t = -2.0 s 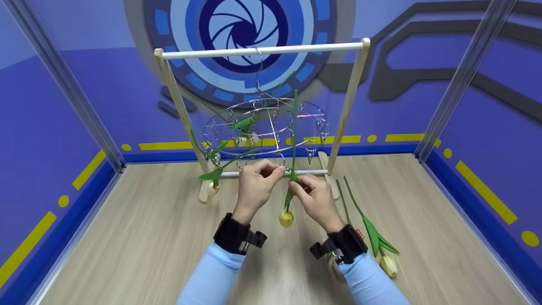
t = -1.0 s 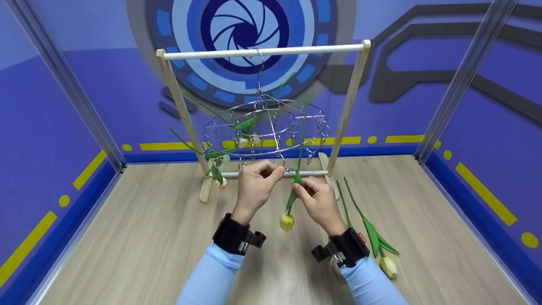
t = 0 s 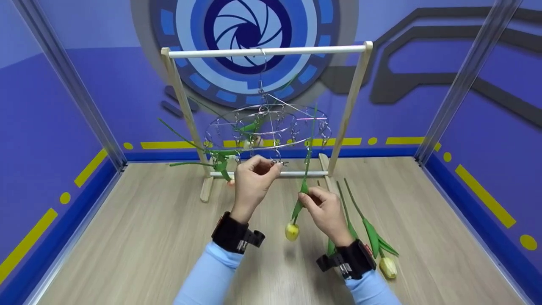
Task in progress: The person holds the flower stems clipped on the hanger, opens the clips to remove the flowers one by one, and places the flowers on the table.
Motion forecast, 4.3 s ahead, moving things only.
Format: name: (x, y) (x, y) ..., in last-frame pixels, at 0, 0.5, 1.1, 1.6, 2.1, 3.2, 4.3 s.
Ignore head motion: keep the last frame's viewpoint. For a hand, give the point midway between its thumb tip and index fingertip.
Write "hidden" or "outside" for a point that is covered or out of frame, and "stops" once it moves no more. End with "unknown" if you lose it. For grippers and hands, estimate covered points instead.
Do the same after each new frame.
yellow tulip: (303, 191) (311, 196) (321, 195) (329, 196) (334, 197) (329, 215) (312, 231)
left hand: (282, 170) (277, 162) (270, 161) (260, 173) (254, 190) (261, 210) (265, 216)
right hand: (302, 200) (309, 206) (319, 204) (327, 203) (332, 206) (331, 219) (316, 234)

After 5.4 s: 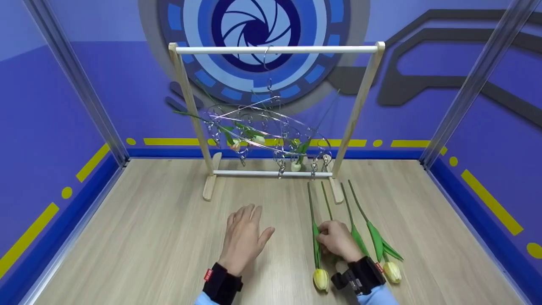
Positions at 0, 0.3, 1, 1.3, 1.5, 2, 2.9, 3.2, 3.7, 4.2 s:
pale pink tulip: (225, 132) (225, 132) (225, 132) (225, 132) (225, 132) (225, 132) (225, 132) (225, 132) (225, 132) (214, 146)
left hand: (270, 220) (270, 221) (270, 221) (268, 220) (266, 217) (247, 197) (203, 140) (207, 132) (214, 131) (220, 137)
right hand: (320, 237) (320, 236) (320, 237) (321, 237) (323, 235) (315, 228) (303, 172) (293, 172) (302, 174) (328, 168)

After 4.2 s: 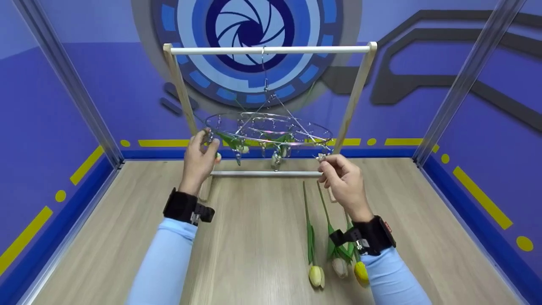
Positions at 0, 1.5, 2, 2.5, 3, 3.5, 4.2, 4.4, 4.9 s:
pale pink tulip: (212, 144) (248, 181) (270, 183) (280, 186) (282, 188) stops
left hand: (216, 137) (258, 180) (273, 180) (281, 169) (285, 173) (284, 175) (284, 178) stops
right hand: (323, 166) (274, 189) (278, 180) (285, 182) (283, 189) (286, 197) stops

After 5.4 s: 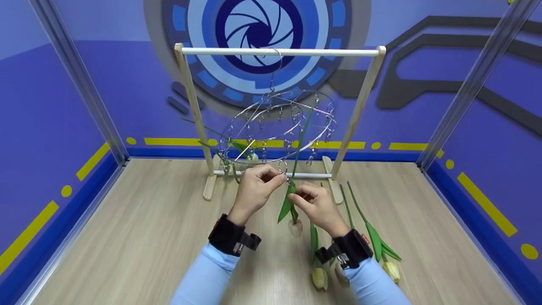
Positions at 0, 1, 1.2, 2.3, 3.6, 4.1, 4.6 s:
pale pink tulip: (291, 191) (293, 192) (293, 192) (299, 191) (321, 189) (318, 195) (312, 202)
left hand: (289, 181) (286, 181) (286, 180) (286, 174) (278, 191) (272, 205) (270, 212)
right hand: (293, 199) (294, 201) (294, 201) (300, 199) (321, 196) (317, 202) (312, 211)

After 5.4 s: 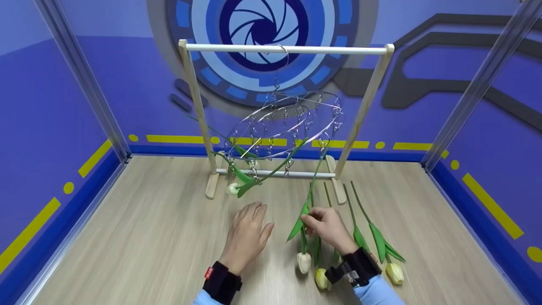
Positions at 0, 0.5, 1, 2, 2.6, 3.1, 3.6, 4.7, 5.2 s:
pale pink tulip: (305, 213) (300, 220) (295, 225) (286, 234) (288, 235) stops
white tulip: (252, 182) (252, 182) (252, 182) (252, 182) (252, 182) (252, 182) (252, 182) (259, 183) (265, 183)
left hand: (273, 216) (271, 219) (271, 222) (271, 222) (271, 222) (269, 221) (259, 208) (255, 174) (265, 176)
right hand: (306, 222) (302, 230) (299, 234) (296, 245) (299, 248) (302, 248) (305, 244) (308, 206) (305, 197)

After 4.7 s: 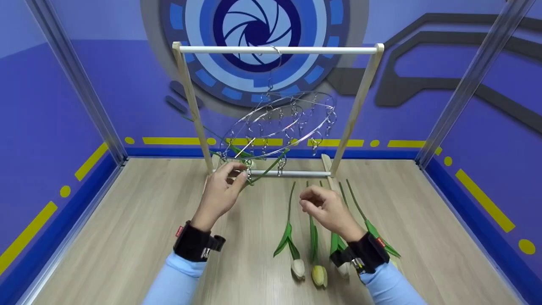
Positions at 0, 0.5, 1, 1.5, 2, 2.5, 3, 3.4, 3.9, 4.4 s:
white tulip: (252, 180) (258, 181) (267, 187) (277, 189) (282, 190) (288, 190) (290, 192) stops
left hand: (250, 174) (260, 175) (271, 178) (280, 180) (286, 182) (286, 179) (288, 180) (289, 182) stops
right hand: (303, 204) (301, 196) (291, 194) (284, 196) (284, 195) (289, 194) (292, 194) (291, 194) (290, 197) (294, 200)

